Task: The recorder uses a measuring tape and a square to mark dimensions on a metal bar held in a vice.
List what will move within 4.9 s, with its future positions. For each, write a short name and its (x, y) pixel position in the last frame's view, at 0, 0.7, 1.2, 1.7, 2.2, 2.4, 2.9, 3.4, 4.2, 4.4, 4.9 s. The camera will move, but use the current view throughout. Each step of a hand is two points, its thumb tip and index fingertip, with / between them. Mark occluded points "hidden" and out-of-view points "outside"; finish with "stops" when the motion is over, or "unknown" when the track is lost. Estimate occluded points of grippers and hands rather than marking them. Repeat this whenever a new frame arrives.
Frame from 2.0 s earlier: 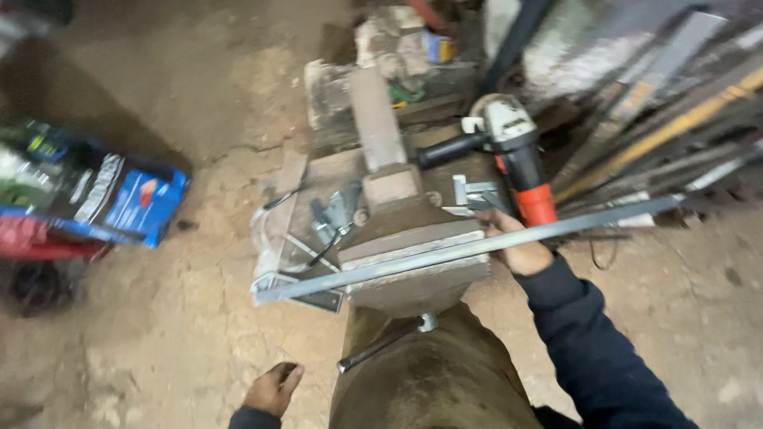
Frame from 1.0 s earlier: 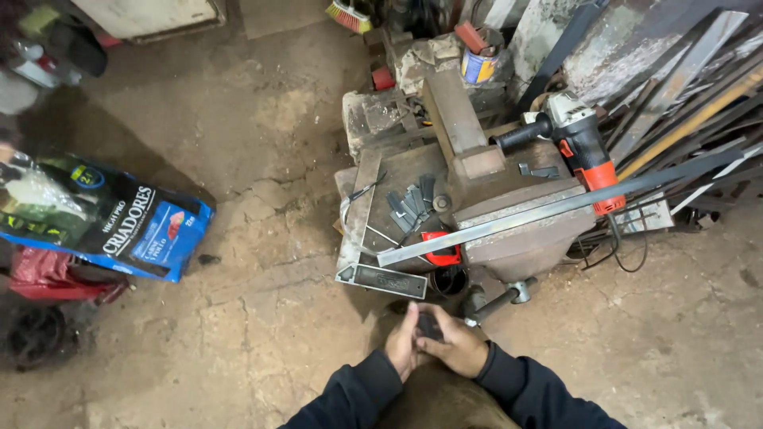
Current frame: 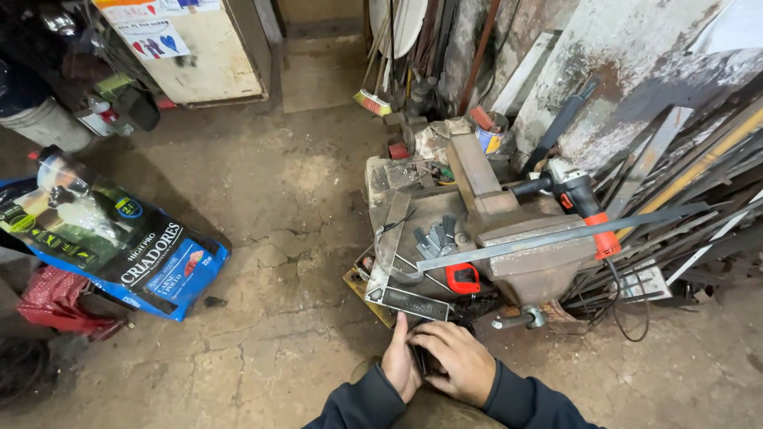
bunch of small cut metal pieces: (421, 359) (443, 370) (458, 377) (530, 385) (522, 365) (509, 375) (501, 386) (569, 384) (573, 378) (572, 374) (550, 378)
left hand: (399, 315)/(439, 323) (421, 339)/(419, 346) (446, 390)/(428, 384) (506, 397)/(488, 398) (492, 352)/(503, 361) (462, 349)/(496, 364) (459, 351)/(494, 376) (512, 353)/(546, 375) (526, 368)/(528, 374) (528, 366)/(531, 372) (513, 365)/(515, 370)
right hand: (430, 380)/(413, 338) (483, 386)/(483, 360) (582, 276)/(597, 268) (580, 272)/(591, 263) (565, 272)/(570, 266) (570, 266)/(573, 261) (591, 310)/(593, 310) (569, 406)/(569, 384) (602, 247)/(598, 247) (595, 252)/(592, 250) (604, 263)/(600, 261)

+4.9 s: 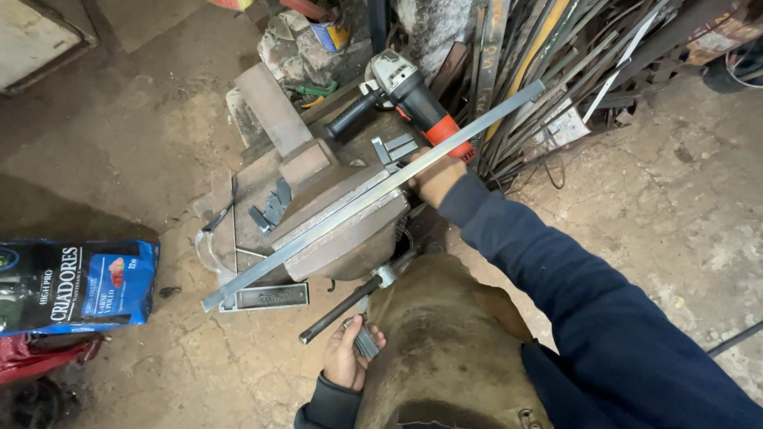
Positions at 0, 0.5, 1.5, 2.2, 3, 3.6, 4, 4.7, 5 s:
bunch of small cut metal pieces: (364, 340) (364, 351) (343, 383) (387, 340) (370, 344) (355, 343) (354, 351) (355, 365) (337, 377)
left hand: (356, 320)/(362, 321) (339, 333)/(365, 337) (332, 347)/(354, 358) (404, 316)/(401, 313) (371, 321)/(374, 320) (357, 326)/(358, 323) (352, 333)/(350, 336) (315, 354)/(348, 353) (307, 360)/(329, 364)
right hand: (423, 178)/(419, 176) (418, 344)/(415, 338) (367, 389)/(363, 361) (419, 142)/(416, 121) (406, 160)/(408, 162) (397, 169)/(400, 171) (391, 152)/(396, 148) (405, 147)/(406, 143) (439, 284)/(437, 284)

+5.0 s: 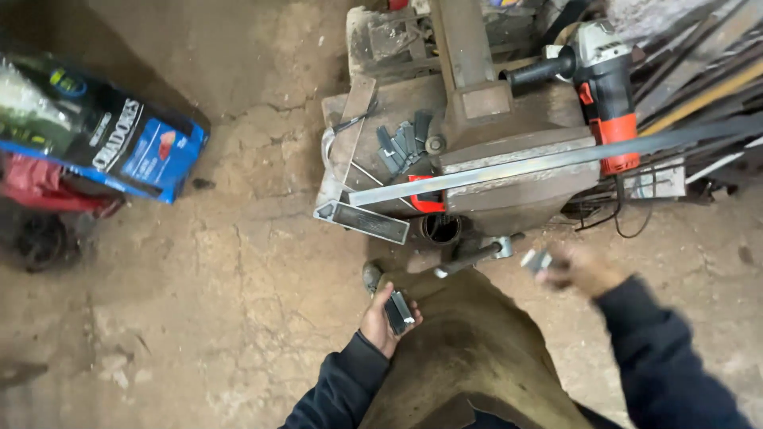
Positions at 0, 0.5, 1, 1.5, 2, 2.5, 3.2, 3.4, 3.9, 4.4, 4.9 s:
red tape measure: (426, 194) (426, 194) (426, 194) (426, 194) (426, 194) (426, 194) (426, 194) (426, 194) (432, 188) (551, 315) (591, 306)
thin metal scribe rod: (374, 180) (374, 180) (374, 180) (374, 180) (374, 180) (374, 180) (409, 262) (392, 246) (358, 240) (430, 245) (524, 252)
bunch of small cut metal pieces: (398, 311) (377, 314) (323, 198) (387, 125) (403, 132) stops
left hand: (385, 284)/(403, 295) (377, 282)/(388, 292) (333, 187)/(333, 192) (387, 137)/(379, 111) (345, 185)/(359, 165) (338, 178)/(338, 175) (370, 244)/(394, 218) (365, 241)/(358, 233) (344, 252)/(348, 236) (470, 320)/(462, 308) (572, 317)/(559, 272)
right hand: (544, 265)/(535, 264) (390, 333)/(386, 298) (444, 304)/(447, 291) (403, 275)/(419, 267) (405, 220)/(407, 221) (404, 214)/(411, 211) (444, 294)/(431, 303) (426, 260)/(415, 277) (422, 201)/(452, 182) (560, 338)/(558, 292) (642, 344)/(641, 297)

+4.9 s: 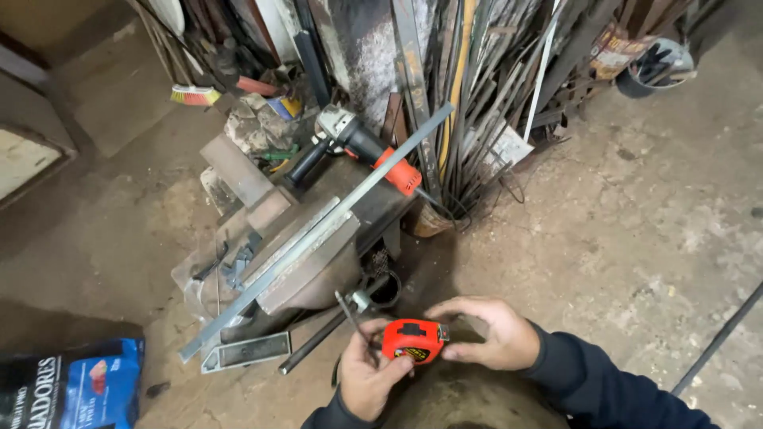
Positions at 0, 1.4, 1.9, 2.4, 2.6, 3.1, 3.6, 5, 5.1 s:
red tape measure: (412, 341) (457, 149) (473, 195) (439, 204) (359, 202) (341, 190) (340, 206) (363, 189) (363, 190)
thin metal scribe rod: (353, 323) (440, 131) (452, 161) (454, 175) (387, 202) (377, 206) (368, 210) (384, 198) (383, 200)
left hand: (406, 358)/(389, 322) (459, 177)/(433, 154) (476, 204)/(462, 207) (449, 221)/(424, 201) (354, 231)/(345, 204) (335, 222)/(337, 200) (328, 225)/(329, 196) (354, 223)/(343, 187) (353, 227)/(343, 191)
right hand: (447, 355)/(432, 314) (490, 125)/(492, 133) (500, 182)/(504, 186) (495, 134)/(487, 141) (488, 78)/(483, 87) (463, 89)/(454, 77) (431, 125)/(412, 146) (429, 123)/(406, 163) (429, 123)/(406, 163)

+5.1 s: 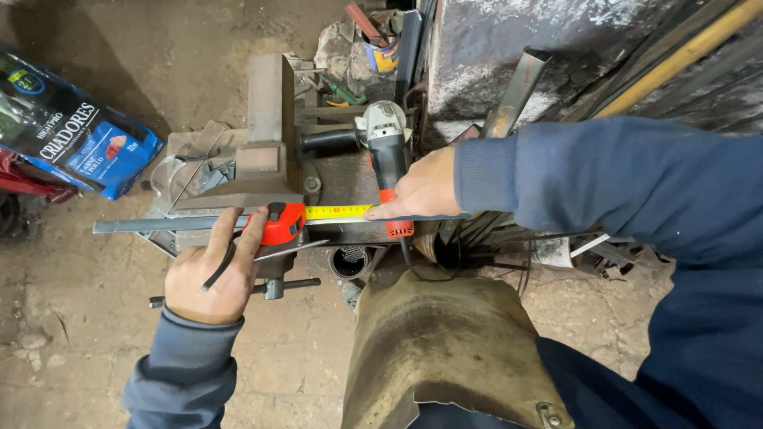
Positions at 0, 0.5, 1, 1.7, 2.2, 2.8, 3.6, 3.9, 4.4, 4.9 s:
red tape measure: (278, 223) (307, 232) (339, 228) (308, 224) (309, 220) (309, 222) (306, 222) stops
thin metal scribe rod: (287, 249) (321, 309) (379, 281) (326, 212) (317, 204) (397, 318) (344, 322) (398, 302) (403, 294) (407, 295)
left hand: (244, 247)/(258, 209) (300, 282)/(269, 242) (367, 266)/(323, 225) (323, 230)/(299, 215) (336, 244)/(293, 190) (382, 331)/(407, 307) (394, 296)/(400, 295) (431, 249)/(423, 244) (434, 241)/(428, 230) (435, 240)/(429, 227)
right hand: (418, 199)/(364, 218) (418, 206)/(367, 220) (420, 204)/(371, 221) (419, 209)/(369, 221) (422, 211)/(368, 225) (420, 214)/(369, 228) (416, 211)/(366, 225) (416, 214)/(367, 227) (412, 219)/(366, 232) (418, 217)/(363, 233)

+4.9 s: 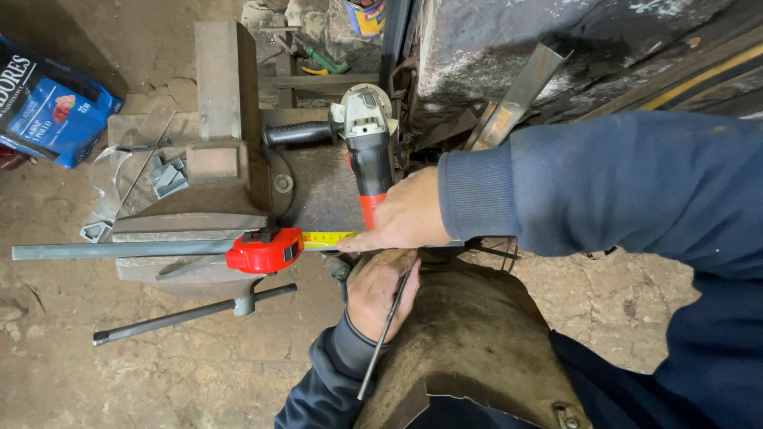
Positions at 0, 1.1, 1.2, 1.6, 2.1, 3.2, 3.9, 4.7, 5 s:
thin metal scribe rod: (385, 330) (380, 331) (381, 330) (386, 329) (372, 333) (334, 322) (336, 324) (338, 317) (332, 333)
left hand: (417, 263)/(410, 253) (414, 263)/(408, 253) (415, 263)/(409, 251) (417, 260)/(411, 249) (408, 288)/(402, 282) (370, 265)/(360, 261) stops
right hand: (398, 236)/(337, 253) (395, 232)/(337, 252) (394, 234)/(338, 252) (396, 234)/(339, 249) (391, 233)/(336, 248) (408, 229)/(342, 238) (418, 228)/(343, 238) (398, 232)/(341, 240) (399, 234)/(340, 243)

